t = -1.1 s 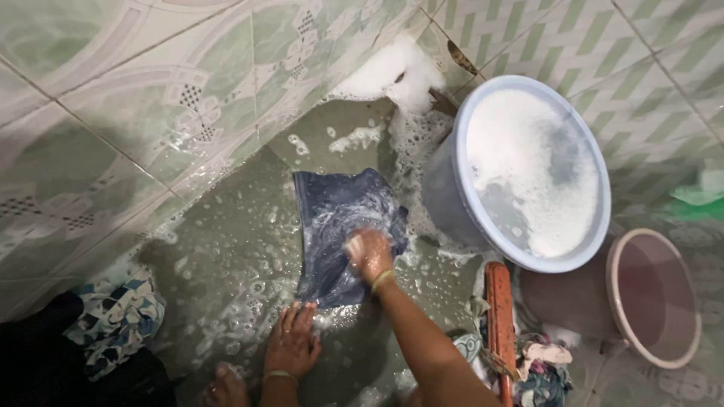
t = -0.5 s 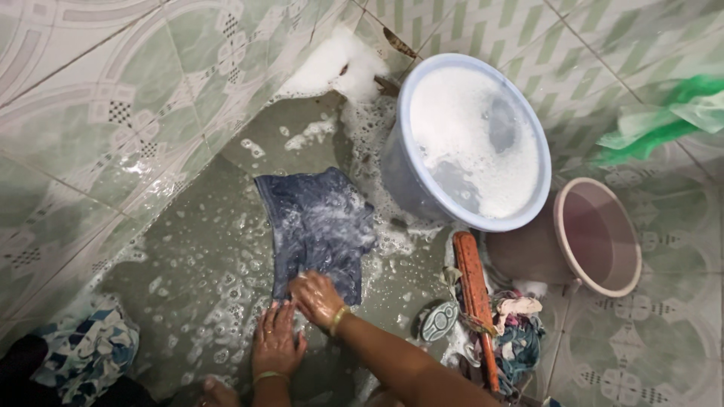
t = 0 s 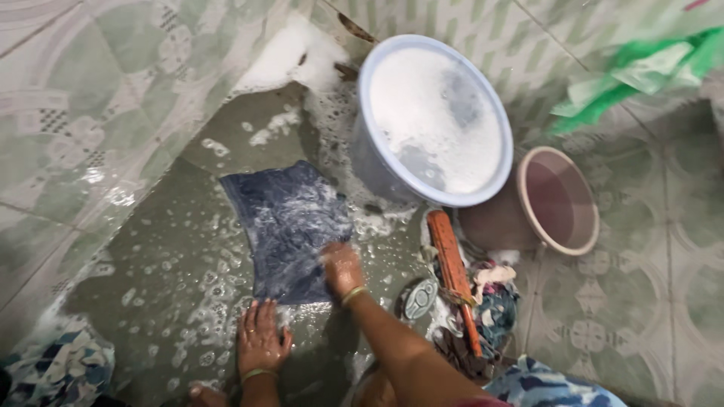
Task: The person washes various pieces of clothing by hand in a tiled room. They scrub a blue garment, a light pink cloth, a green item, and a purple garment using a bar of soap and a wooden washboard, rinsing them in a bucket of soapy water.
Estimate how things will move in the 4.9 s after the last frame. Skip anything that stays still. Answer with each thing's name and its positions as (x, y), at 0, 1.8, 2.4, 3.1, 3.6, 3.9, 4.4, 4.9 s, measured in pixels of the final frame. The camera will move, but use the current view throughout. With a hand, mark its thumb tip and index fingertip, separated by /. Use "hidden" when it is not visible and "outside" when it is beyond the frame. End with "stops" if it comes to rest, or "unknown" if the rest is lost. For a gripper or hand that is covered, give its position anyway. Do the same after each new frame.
dark blue garment: (288, 232) (285, 245) (288, 244) (279, 223) (284, 257) (282, 261) (282, 258) (279, 265)
grey oval scrub brush: (420, 300) (313, 171) (354, 203) (380, 249) (361, 231) (341, 209) (307, 273) (331, 208)
left hand: (283, 328)/(271, 301) (282, 337)/(276, 322) (290, 339)/(280, 327) (318, 247)/(326, 235) (309, 331)/(316, 299) (305, 337)/(309, 305) (304, 333)/(310, 304) (303, 331)/(311, 299)
right hand: (327, 265)/(325, 265) (301, 203)/(295, 186) (339, 209)/(354, 189) (366, 258)/(392, 237) (348, 248)/(359, 232) (322, 241)/(320, 217) (309, 254)/(300, 237) (315, 224)/(314, 205)

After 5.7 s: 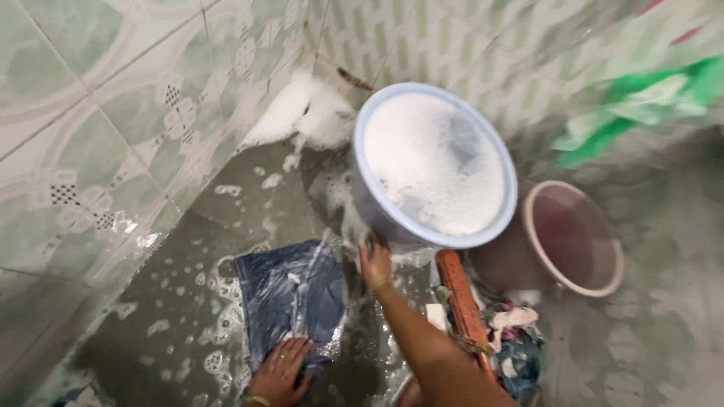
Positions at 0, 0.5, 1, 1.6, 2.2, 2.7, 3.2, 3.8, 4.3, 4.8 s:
dark blue garment: (291, 300) (276, 275) (226, 280) (140, 290) stops
light pink underwear: (512, 320) (512, 320) (524, 320) (511, 317) (422, 376) (359, 405) outside outside outside outside
grey oval scrub brush: (370, 248) (386, 336) stops
left hand: (309, 372)/(308, 336) (272, 322)/(279, 309) unknown
right hand: (360, 245)/(371, 232) (401, 305)/(411, 293) (498, 315)/(499, 305) (505, 294)/(497, 286) (488, 359)/(458, 336) (422, 405)/(408, 397) (386, 384)/(375, 393) (380, 401)/outside (382, 369)/(378, 363) (425, 391)/(415, 373)

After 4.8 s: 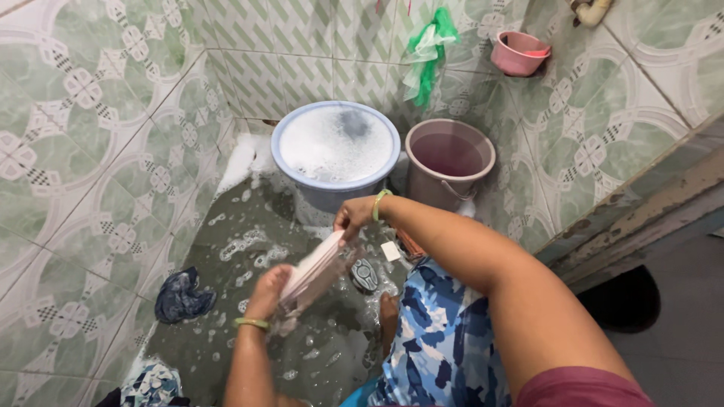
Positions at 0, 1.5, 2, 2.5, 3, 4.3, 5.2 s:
light pink underwear: (310, 279) (323, 274) (333, 265) (329, 257) (315, 252) (304, 233) (292, 255)
left hand: (287, 271)/(296, 276) (307, 255)/(321, 253) (312, 261)/(312, 264) (301, 235)/(318, 246) (254, 258)/(250, 262) (240, 266)/(232, 259) (282, 309)/(268, 306)
right hand: (344, 247)/(341, 244) (350, 239)/(357, 242) (314, 241)/(314, 240) (336, 224)/(336, 221) (371, 229)/(369, 218) (357, 218)/(360, 203) (299, 216)/(294, 205)

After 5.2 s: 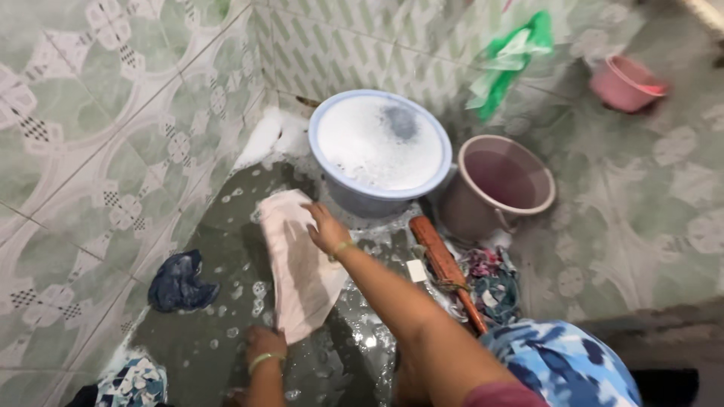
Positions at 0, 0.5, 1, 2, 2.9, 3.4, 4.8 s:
light pink underwear: (300, 265) (299, 261) (294, 263) (289, 270) (288, 273) (282, 278) (286, 266)
white soap bar: (416, 270) (401, 259) (320, 267) hidden hidden hidden (301, 236)
left hand: (280, 322)/(263, 316) (308, 330)/(291, 305) (305, 331)/(289, 307) (304, 339)/(291, 319) (302, 347)/(288, 324) stops
right hand: (316, 223)/(312, 210) (392, 260)/(404, 245) (367, 176)/(369, 166) (301, 267)/(297, 259) (312, 276)/(305, 267) (279, 283)/(279, 282) (293, 252)/(295, 233)

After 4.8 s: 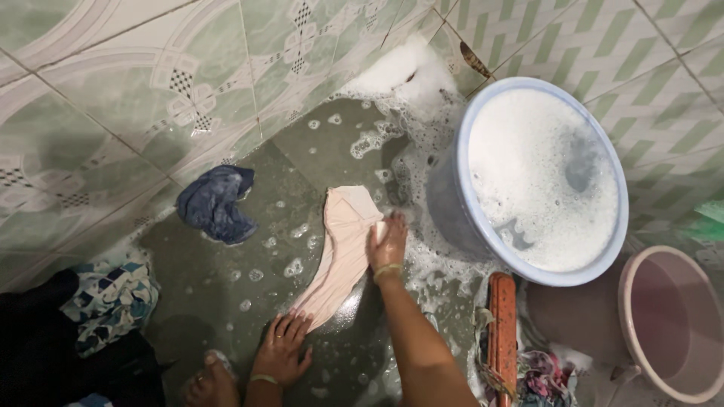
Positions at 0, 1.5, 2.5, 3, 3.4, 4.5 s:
light pink underwear: (342, 251) (339, 254) (363, 253) (367, 265) (313, 277) (307, 287)
white soap bar: (379, 232) hidden hidden (408, 288) (393, 277) (351, 246)
left hand: (312, 350)/(310, 318) (314, 350)/(311, 318) (321, 345)/(318, 314) (350, 268)/(355, 244) (312, 313)/(297, 285) (314, 320)/(284, 282)
right hand: (358, 239)/(372, 218) (336, 256)/(339, 231) (340, 279)/(339, 267) (428, 281)/(422, 274) (323, 264)/(323, 247) (340, 262)/(337, 253)

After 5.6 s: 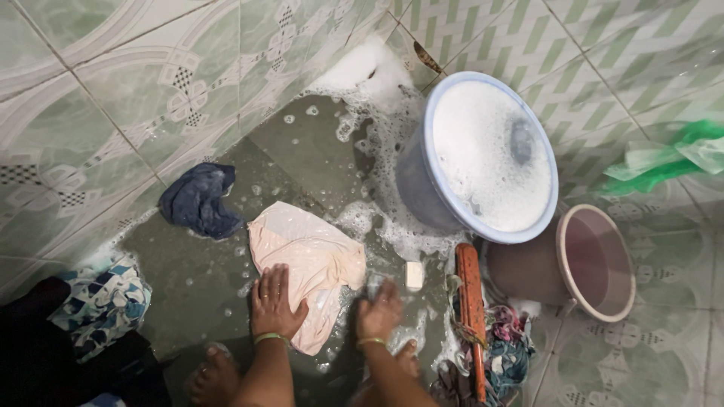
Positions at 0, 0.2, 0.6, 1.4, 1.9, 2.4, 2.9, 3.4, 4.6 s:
light pink underwear: (307, 269) (298, 262) (302, 261) (301, 249) (297, 262) (291, 261) (296, 261) (301, 259) (328, 231)
grey oval scrub brush: (382, 298) (365, 254) (363, 223) (306, 275) (356, 215) (327, 258) (345, 219) (355, 218) (351, 272)
left hand: (303, 300)/(284, 265) (302, 301)/(304, 273) (302, 306)/(305, 286) (304, 303)/(304, 286) (301, 305)/(304, 285) (300, 304)/(301, 286) (299, 306)/(303, 282) (285, 268)/(270, 249) (312, 269)/(312, 249)
right hand: (366, 298)/(392, 277) (346, 262)/(363, 234) (337, 242)/(332, 219) (322, 268)/(308, 250) (340, 236)/(338, 213) (333, 236)/(338, 219) (317, 236)/(323, 221) (356, 217)/(372, 202) (344, 271)/(374, 247)

